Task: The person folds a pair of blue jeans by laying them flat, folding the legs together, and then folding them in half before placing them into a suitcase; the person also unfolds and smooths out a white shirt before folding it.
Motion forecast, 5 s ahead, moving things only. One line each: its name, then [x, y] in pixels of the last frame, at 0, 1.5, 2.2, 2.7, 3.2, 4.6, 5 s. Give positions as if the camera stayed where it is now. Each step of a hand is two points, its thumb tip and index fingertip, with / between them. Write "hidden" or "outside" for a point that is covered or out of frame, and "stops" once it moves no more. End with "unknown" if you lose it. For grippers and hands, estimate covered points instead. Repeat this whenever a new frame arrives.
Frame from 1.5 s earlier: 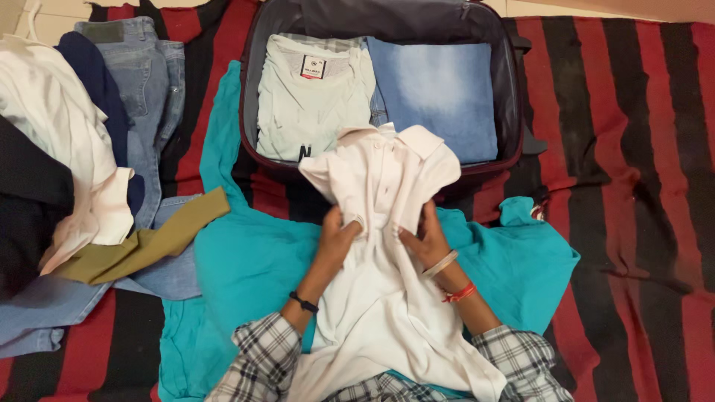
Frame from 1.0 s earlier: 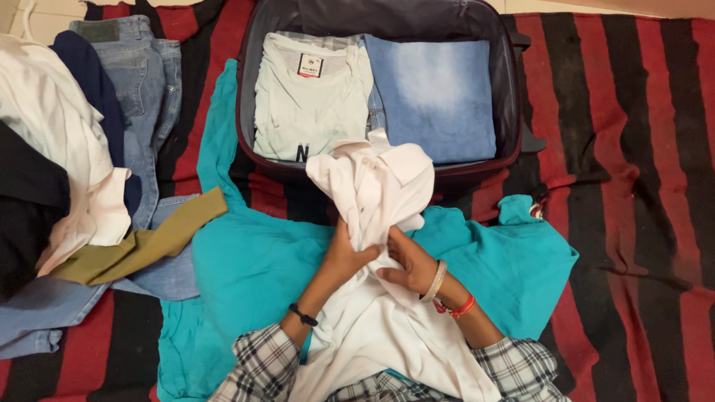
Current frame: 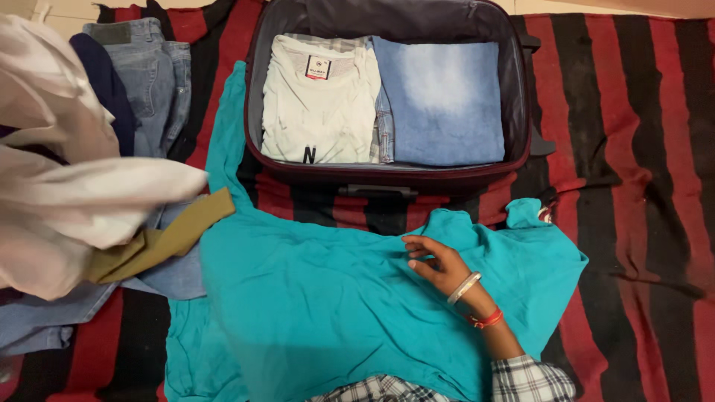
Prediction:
white polo shirt: [67, 179] [158, 170] stops
light blue faded jeans: [440, 104] [440, 104] [438, 108] [438, 95] [475, 36] [406, 185] [397, 194]
left hand: [130, 182]/[93, 151] [347, 175]/[344, 164] [348, 174]/[342, 160] [344, 168]/[338, 153] [345, 159]/[337, 150] [372, 227]/[364, 213] [375, 241]/[356, 217]
right hand: [411, 265]/[404, 239] [404, 182]/[404, 123] [413, 154]/[413, 109] [459, 105]/[463, 74] [541, 10]/outside [471, 192]/[460, 185] [448, 205]/[434, 193]

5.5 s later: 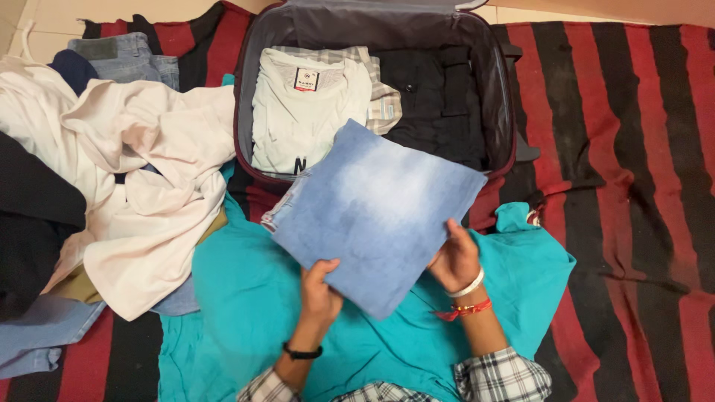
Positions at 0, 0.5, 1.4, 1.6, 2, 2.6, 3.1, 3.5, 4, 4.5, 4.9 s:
light blue faded jeans: [378, 214] [350, 227] [324, 227] [328, 222] [327, 228] [376, 238] [391, 244] [386, 289] [384, 303] [388, 299] [381, 297]
left hand: [333, 263]/[326, 237] [290, 275]/[300, 256] [253, 258]/[272, 245] [265, 262]/[285, 248] [270, 267]/[285, 248] [274, 260]/[272, 234] [231, 270]/[227, 230] [227, 315]/[218, 276] [238, 321]/[219, 284] [385, 304]/[382, 270] [357, 311]/[345, 277]
right hand: [451, 222]/[426, 210] [482, 205]/[429, 203] [288, 301]/[313, 234] [259, 304]/[286, 236] [288, 286]/[285, 239] [512, 224]/[500, 188] [580, 221]/[577, 186] [551, 277]/[546, 238] [557, 281]/[552, 249] [394, 296]/[392, 267] [465, 281]/[471, 253]

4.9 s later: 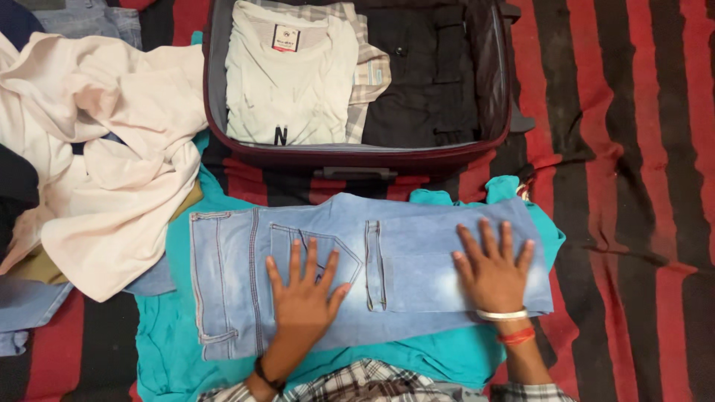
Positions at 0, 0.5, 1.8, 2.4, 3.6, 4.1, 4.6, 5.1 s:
light blue faded jeans: [371, 271] [377, 270] [373, 272] [362, 276] [356, 271] stops
left hand: [346, 285]/[334, 251] [308, 277]/[296, 243] [226, 278]/[213, 281] [58, 319]/[78, 316] [336, 273]/[322, 240] [286, 323]/[263, 290] [293, 339]/[307, 315] [236, 351]/[248, 308]
right hand: [456, 255]/[464, 227] [446, 268]/[454, 234] [492, 276]/[476, 269] outside/[696, 240] [481, 238]/[491, 210] [499, 263]/[519, 230] [431, 326]/[400, 282] [539, 281]/[518, 253]

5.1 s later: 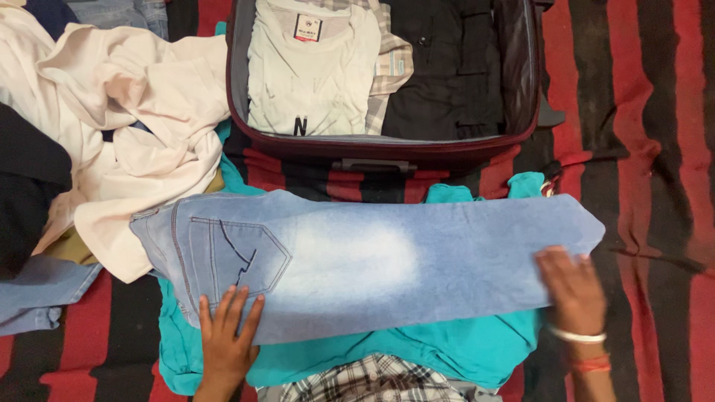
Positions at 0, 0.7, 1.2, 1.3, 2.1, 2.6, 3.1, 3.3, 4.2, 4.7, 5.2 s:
light blue faded jeans: [369, 266] [378, 275] [369, 274] [370, 272] [372, 266] [360, 223] [354, 213] [350, 218] [350, 204] [343, 205] [344, 208]
left hand: [249, 337]/[261, 296] [255, 336]/[264, 297] [199, 328]/[211, 297] [189, 319]/[202, 290] [158, 297]/[172, 270] [121, 130]/[118, 122] [186, 79]/[173, 67] [256, 107]/[246, 92] [291, 127]/[273, 108] [282, 198]/[258, 159] [345, 274]/[345, 241]
right hand: [557, 282]/[536, 252] [606, 303]/[598, 283] [521, 322]/[514, 269] [462, 327]/[453, 276] [630, 308]/[621, 277] [678, 240]/[689, 218] [683, 55]/[700, 36] [590, 87]/[608, 68] [528, 126]/[544, 96] [515, 171]/[546, 133] [447, 280]/[454, 241]

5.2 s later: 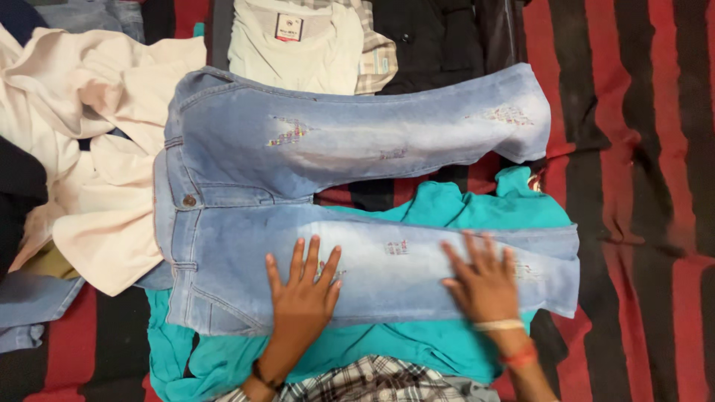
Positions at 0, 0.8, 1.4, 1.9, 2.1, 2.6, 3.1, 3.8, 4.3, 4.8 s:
light blue faded jeans: [335, 212] [336, 210] [336, 214] [336, 212] [334, 214] [340, 218] [337, 217] [364, 188] [379, 177] [378, 180]
left hand: [339, 280]/[337, 246] [325, 240]/[318, 230] [366, 279]/[364, 245] [325, 312]/[314, 284] [280, 330]/[264, 318] [297, 353]/[296, 339] [291, 332]/[276, 309] [106, 243]/[90, 121] [296, 224]/[286, 203] [304, 222]/[297, 196]
right hand: [442, 280]/[447, 241] [544, 232]/[541, 230] [455, 267]/[457, 228] [544, 215]/[556, 193] [502, 170]/[511, 150] [336, 114]/[333, 97] [302, 120]/[312, 111] [663, 107]/[651, 42] [470, 227]/[469, 222] [488, 232]/[499, 209]

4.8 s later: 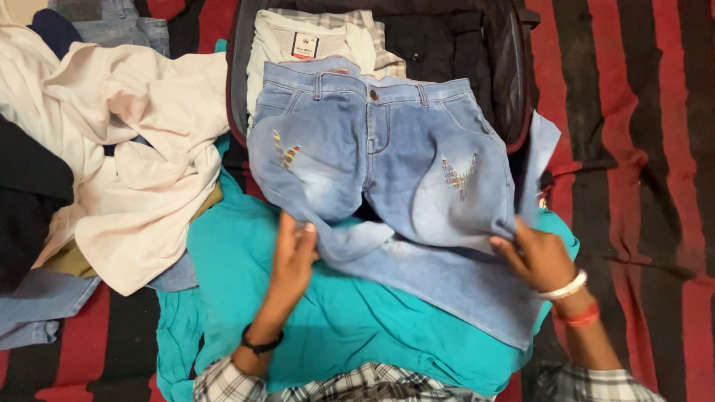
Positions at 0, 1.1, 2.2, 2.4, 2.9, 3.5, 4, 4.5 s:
light blue faded jeans: [385, 190] [386, 197] [387, 205] [382, 207] [389, 221] stops
left hand: [313, 228]/[307, 203] [320, 277]/[308, 267] [310, 178]/[280, 160] [287, 165]/[274, 159] [277, 231]/[260, 227] [381, 130]/[375, 126] [386, 128]/[379, 122] [391, 133]/[393, 126]
right hand: [493, 243]/[505, 221] [571, 357]/[570, 310] [472, 155]/[490, 139] [479, 150]/[496, 143] [494, 186]/[505, 170] [403, 127]/[403, 111] [404, 121]/[409, 112] [408, 125]/[410, 119]

